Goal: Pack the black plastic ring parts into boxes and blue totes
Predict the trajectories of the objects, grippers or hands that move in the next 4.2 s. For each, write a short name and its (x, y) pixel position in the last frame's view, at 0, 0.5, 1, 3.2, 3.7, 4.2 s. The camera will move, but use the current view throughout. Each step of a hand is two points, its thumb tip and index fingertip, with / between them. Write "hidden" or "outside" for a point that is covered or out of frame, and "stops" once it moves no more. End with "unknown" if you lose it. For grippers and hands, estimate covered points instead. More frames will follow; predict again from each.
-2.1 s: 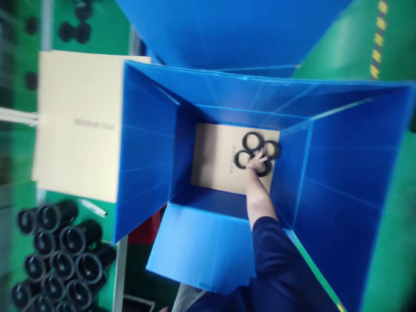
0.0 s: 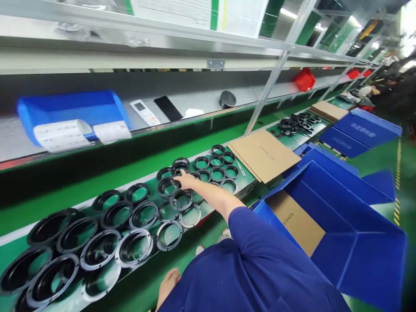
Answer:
blue plastic tote: (328, 227) (317, 223) (314, 223) (308, 235) stops
brown cardboard sheet: (294, 222) (294, 222) (294, 222) (311, 217) (325, 184) (353, 120)
right hand: (183, 190)/(174, 180) (257, 214)/(254, 209) (281, 241)/(277, 237) (291, 205)/(290, 197) unknown

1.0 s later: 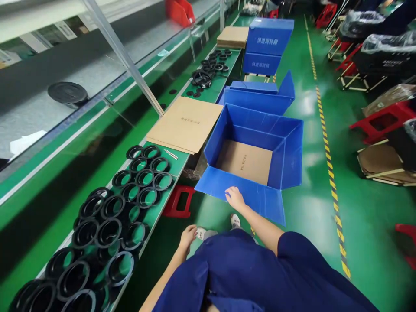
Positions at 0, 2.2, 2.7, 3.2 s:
blue plastic tote: (250, 160) (268, 162) stops
brown cardboard sheet: (244, 162) (250, 156) (230, 129) (177, 56)
left hand: (201, 228)/(198, 229) (200, 176)/(198, 172) (201, 194)/(201, 190) (150, 208)/(156, 205)
right hand: (227, 196)/(225, 194) (230, 159)/(228, 152) unknown

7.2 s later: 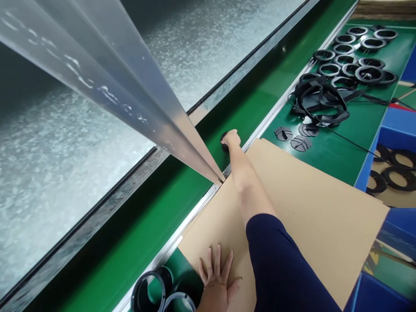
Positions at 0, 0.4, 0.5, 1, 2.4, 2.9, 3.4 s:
small black disc: (226, 141) (278, 141) (300, 141) hidden hidden hidden hidden
left hand: (230, 273)/(231, 253) (237, 276)/(232, 251) (245, 278)/(237, 250) (244, 277)/(239, 245) outside unknown

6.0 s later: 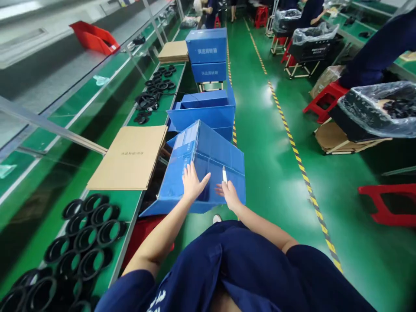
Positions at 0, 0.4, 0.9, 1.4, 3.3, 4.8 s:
blue plastic tote: (202, 169) (204, 164) (212, 160) (214, 158) hidden hidden
silver utility knife: (225, 176) (208, 159) (207, 154) (216, 161) (242, 161) (249, 203)
right hand: (221, 181)/(221, 186) (214, 162)/(211, 161) (214, 156)/(205, 152) (223, 161)/(214, 159) (242, 161)/(240, 163) (250, 202)/(249, 205)

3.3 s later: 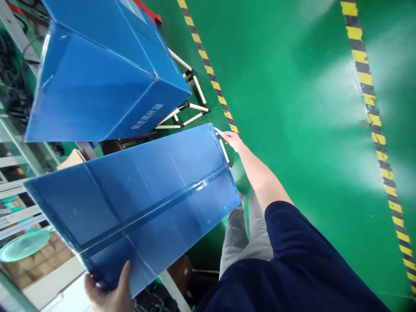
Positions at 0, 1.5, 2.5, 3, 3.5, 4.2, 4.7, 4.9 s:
blue plastic tote: hidden hidden (106, 310) (119, 309) (125, 300) (117, 297) outside outside
silver utility knife: (222, 133) (247, 195) (187, 249) outside (52, 306) outside (76, 310) outside
right hand: (220, 134)/(219, 137) (248, 194)/(248, 197) outside outside (112, 304)/(127, 288) (3, 210)/(34, 194) outside/(58, 292) outside

